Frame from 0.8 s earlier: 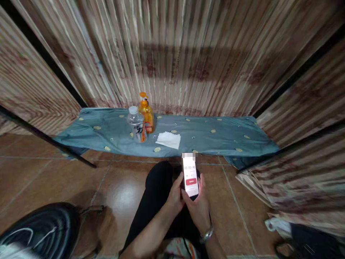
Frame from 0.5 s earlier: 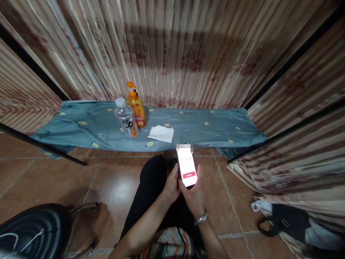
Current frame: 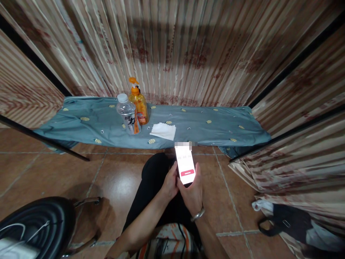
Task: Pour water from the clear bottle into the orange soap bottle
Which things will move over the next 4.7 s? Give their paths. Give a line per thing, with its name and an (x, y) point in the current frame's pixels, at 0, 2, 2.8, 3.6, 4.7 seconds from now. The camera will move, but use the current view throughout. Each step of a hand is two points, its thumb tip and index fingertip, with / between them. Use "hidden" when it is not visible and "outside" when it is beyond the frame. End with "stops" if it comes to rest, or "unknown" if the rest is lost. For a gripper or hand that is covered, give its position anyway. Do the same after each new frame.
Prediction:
smartphone: (185, 163) (241, 128) (240, 125) stops
white cloth: (163, 131) (163, 131) (163, 131) (164, 126) (156, 121)
left hand: (178, 160)/(187, 161) (176, 164)/(175, 162) (172, 161)/(171, 160) (160, 130)/(159, 125) (139, 119)/(108, 110)
right hand: (180, 176)/(197, 163) (234, 134)/(251, 130) (234, 129)/(249, 127) (173, 127)/(171, 130) (135, 107)/(134, 103)

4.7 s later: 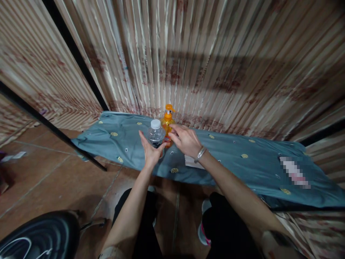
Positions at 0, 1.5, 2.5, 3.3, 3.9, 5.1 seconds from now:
white bottle cap: (156, 124) hidden (158, 126) (158, 127) (162, 127) (249, 173)
left hand: (167, 143)/(139, 130) (168, 146)/(154, 136) (167, 148)/(155, 136) (167, 148)/(155, 136) (169, 147)/(158, 135) unknown
right hand: (169, 134)/(167, 128) (148, 125)/(159, 125) (156, 130)/(157, 125) (164, 129)/(157, 129) (163, 131)/(159, 127) (242, 169)/(250, 172)

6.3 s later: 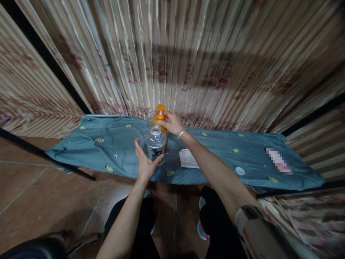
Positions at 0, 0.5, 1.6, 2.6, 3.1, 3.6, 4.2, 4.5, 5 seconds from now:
orange soap bottle: (162, 127) (178, 135) (179, 145) stops
orange pump with tube: (161, 112) (185, 111) (187, 125) (186, 125) (187, 124) (187, 124) (195, 113) (215, 93) (235, 87)
left hand: (163, 154)/(135, 138) (188, 169)/(178, 148) (186, 156)/(169, 137) stops
right hand: (158, 122)/(158, 118) (177, 120)/(182, 118) (177, 135)/(184, 129) (176, 131)/(177, 129) (176, 131)/(178, 128) (175, 133)/(178, 127) (182, 122)/(183, 120) (203, 99)/(200, 98) (223, 93)/(220, 93)

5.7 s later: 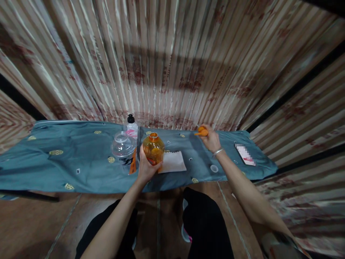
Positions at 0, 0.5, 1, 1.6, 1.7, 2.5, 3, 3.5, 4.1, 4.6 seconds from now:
orange soap bottle: (154, 150) (154, 149) (153, 149) (154, 151) (153, 150) (154, 153) (160, 156) (162, 157) (177, 152) (178, 152)
orange pump with tube: (203, 131) (196, 143) (196, 144) stops
left hand: (161, 161)/(142, 143) (161, 162)/(142, 143) (161, 162)/(143, 144) (163, 163)/(144, 143) (163, 162)/(143, 142) (164, 165)/(144, 144) (172, 169)/(149, 146) (172, 172)/(149, 147) (134, 178)/(123, 168) (136, 164)/(123, 156)
right hand: (200, 135)/(199, 126) (198, 147)/(193, 141) (198, 149)/(192, 140) (204, 153)/(199, 142) (201, 154)/(197, 143) (167, 171)/(168, 156) (161, 173)/(164, 158) (162, 172)/(164, 161) (168, 163)/(177, 156) (171, 161)/(179, 155)

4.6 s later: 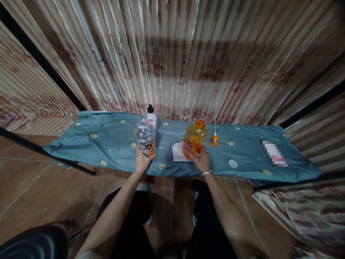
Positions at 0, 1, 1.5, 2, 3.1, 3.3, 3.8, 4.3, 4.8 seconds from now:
clear water bottle: (146, 140) (161, 145) (172, 142) (168, 141) (162, 143) (162, 144) (160, 143) stops
left hand: (154, 150)/(143, 143) (163, 155)/(159, 150) (164, 156)/(162, 143) (154, 149)/(166, 147) (146, 148)/(150, 148) (145, 147)/(148, 147) (144, 146)/(147, 147) (142, 145)/(146, 145) (140, 143)/(143, 142)
right hand: (186, 150)/(194, 146) (186, 164)/(190, 160) (158, 153)/(170, 136) (159, 156)/(170, 133) (188, 147)/(196, 138) (189, 148)/(197, 138) (187, 148)/(195, 139) (187, 146)/(197, 138) (185, 146)/(193, 139)

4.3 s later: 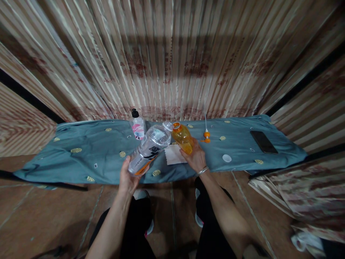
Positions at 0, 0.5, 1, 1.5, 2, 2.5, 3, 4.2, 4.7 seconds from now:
clear water bottle: (149, 150) (148, 149) (148, 148) (147, 149) (146, 149) (144, 149) stops
left hand: (131, 155)/(135, 154) (127, 153)/(131, 151) (131, 154)/(134, 151) (131, 162)/(129, 151) (130, 161)/(128, 151) (131, 158)/(127, 149) (132, 158)/(129, 150) (132, 157)/(127, 146) (131, 157)/(126, 147)

